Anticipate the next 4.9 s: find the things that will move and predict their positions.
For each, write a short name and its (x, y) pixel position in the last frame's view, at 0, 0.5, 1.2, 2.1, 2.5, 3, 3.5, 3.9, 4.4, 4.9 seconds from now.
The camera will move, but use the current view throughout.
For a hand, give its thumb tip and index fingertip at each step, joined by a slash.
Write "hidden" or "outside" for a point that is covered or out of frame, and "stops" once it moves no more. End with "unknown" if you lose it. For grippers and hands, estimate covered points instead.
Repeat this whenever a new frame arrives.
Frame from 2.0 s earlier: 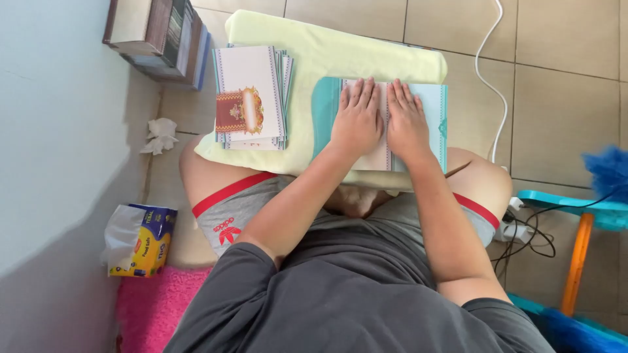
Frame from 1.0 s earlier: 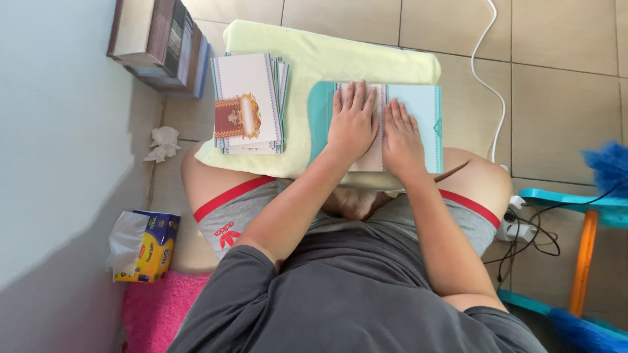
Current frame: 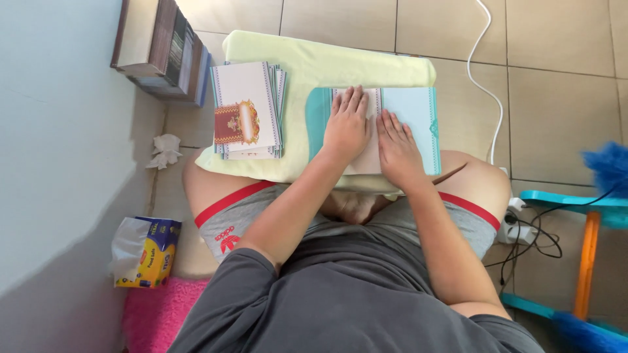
left hand: (366, 120)/(366, 94) (366, 123)/(370, 101) (380, 104)/(380, 80) (368, 132)/(371, 105) (380, 120)/(383, 99) (378, 131)/(382, 108) (364, 139)/(370, 112) (359, 138)/(363, 111) (373, 154)/(390, 137) (343, 114)/(334, 97)
right hand: (381, 143)/(377, 118) (383, 120)/(376, 95) (384, 159)/(389, 133) (381, 118)/(381, 94) (384, 159)/(383, 131) (385, 146)/(383, 121) (385, 128)/(385, 105) (380, 163)/(400, 134) (383, 164)/(383, 160) (392, 141)/(394, 124)

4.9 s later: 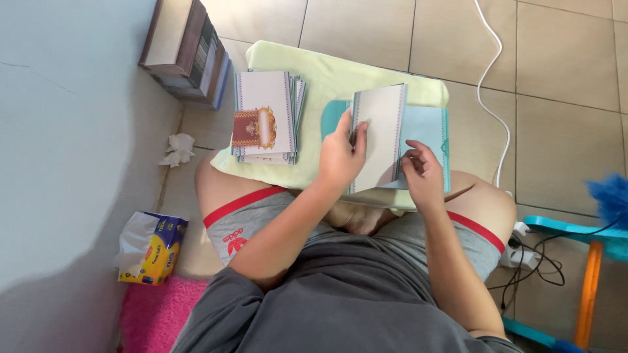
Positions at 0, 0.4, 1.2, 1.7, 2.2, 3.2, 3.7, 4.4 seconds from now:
teal and white invitation card with maroon ornament: (378, 137) (373, 145) (359, 146) (360, 145) (357, 146) (360, 150) (359, 148) (354, 154)
left hand: (362, 127)/(354, 111) (355, 128)/(345, 115) (372, 139)/(377, 113) (378, 142)/(381, 117) (373, 141)/(378, 117) (367, 143)/(372, 123) (360, 130)/(366, 127) (361, 144)/(365, 135)
right hand: (405, 159)/(408, 142) (403, 157)/(404, 143) (386, 173)/(384, 165) (388, 175)/(381, 158) (388, 182)/(377, 156) (391, 161)/(379, 135) (390, 171)/(380, 146) (382, 180)/(375, 154)

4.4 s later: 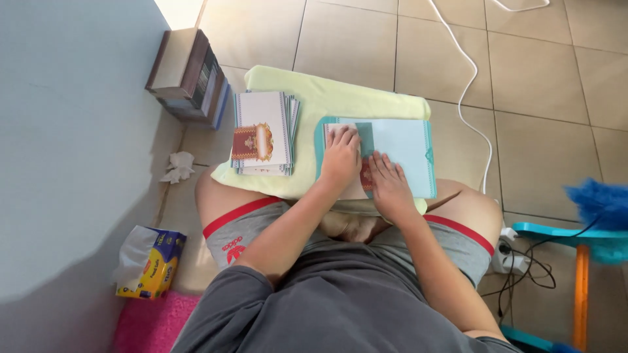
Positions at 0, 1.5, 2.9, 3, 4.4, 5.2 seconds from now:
teal and white invitation card with maroon ornament: (349, 160) (362, 153) (351, 152) (350, 150) (351, 155) (353, 150)
left hand: (356, 150)/(360, 141) (374, 155)/(381, 155) (365, 148)/(367, 130) (366, 146)/(368, 127) (365, 152)/(373, 132) (369, 171)/(368, 145)
right hand: (377, 184)/(370, 159) (395, 171)/(389, 150) (373, 174)/(371, 151) (373, 175)/(372, 151) (370, 164)/(369, 140) (376, 159)/(373, 136)

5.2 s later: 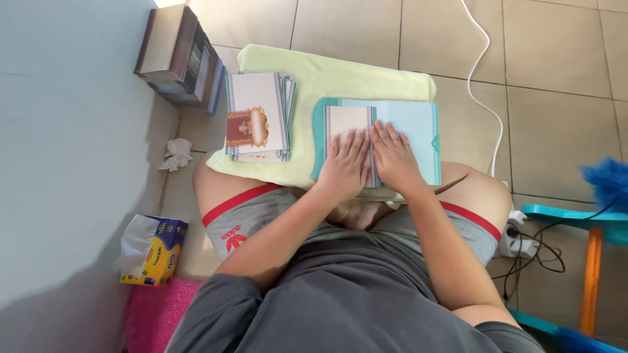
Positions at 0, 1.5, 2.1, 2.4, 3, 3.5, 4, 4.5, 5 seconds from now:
teal and white invitation card with maroon ornament: (351, 146) (262, 119) stops
teal and white invitation card with maroon ornament: hidden (378, 149) (378, 149) (377, 146) (375, 144) (364, 144) (359, 145) stops
left hand: (369, 167)/(367, 140) (260, 148)/(250, 128) (375, 165)/(380, 139) (379, 164)/(388, 137) (380, 164)/(385, 140) (337, 131)/(347, 115) (369, 153)/(373, 128) stops
right hand: (376, 153)/(372, 130) (374, 146)/(373, 132) (398, 148)/(392, 141) (416, 157)/(430, 143) (421, 149)/(423, 136) (384, 157)/(372, 148) (384, 160)/(371, 149) (373, 175)/(379, 148) (373, 165)/(381, 138)

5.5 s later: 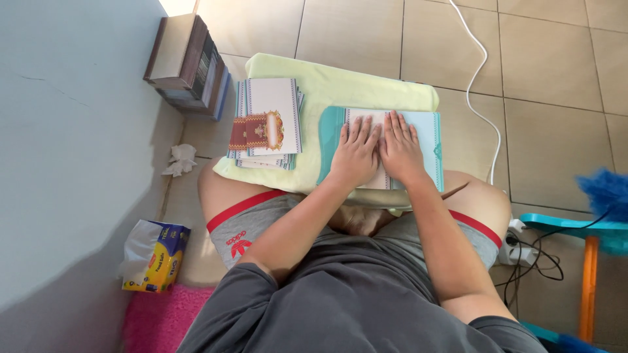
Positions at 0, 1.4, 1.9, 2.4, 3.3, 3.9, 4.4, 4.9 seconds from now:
teal and white invitation card with maroon ornament: (367, 148) (363, 135) (366, 147) (366, 148) (369, 146) (359, 162) (364, 126) (367, 140)
left hand: (376, 151)/(379, 126) (378, 131)/(381, 111) (384, 131)/(389, 113) (374, 157)/(379, 132) (368, 154)/(373, 130) (383, 159)/(388, 146) (342, 117)/(336, 101) (342, 134)/(327, 97)
right hand: (381, 142)/(387, 117) (383, 124)/(388, 101) (388, 173)/(392, 148) (384, 136)/(390, 113) (388, 168)/(401, 154) (396, 167)/(396, 169) (393, 153)/(394, 135) (393, 158)/(397, 138)

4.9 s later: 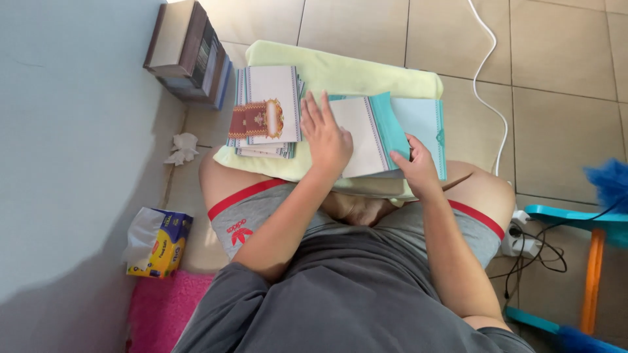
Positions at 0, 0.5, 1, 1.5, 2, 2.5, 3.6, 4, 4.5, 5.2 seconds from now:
teal and white invitation card with maroon ornament: (365, 135) (352, 142) (352, 142) (354, 144) (352, 144) (351, 142) (351, 136) (354, 150) (356, 147) (361, 137)
left hand: (340, 130)/(325, 92) (362, 146)/(368, 124) (370, 143)/(372, 121) (365, 144)/(365, 118) (365, 148)/(365, 122) (364, 148)/(360, 120) (357, 138)/(358, 131) (363, 151)/(380, 137) (361, 143)/(374, 133) (366, 140)/(384, 136)
right hand: (392, 154)/(395, 133) (395, 153)/(378, 145) (384, 170)/(373, 161) (383, 169)/(373, 156) (383, 155)/(370, 130) (381, 143)/(367, 119) (382, 154)/(371, 130) (379, 160)/(388, 142) (387, 157)/(384, 144) (393, 154)/(390, 136)

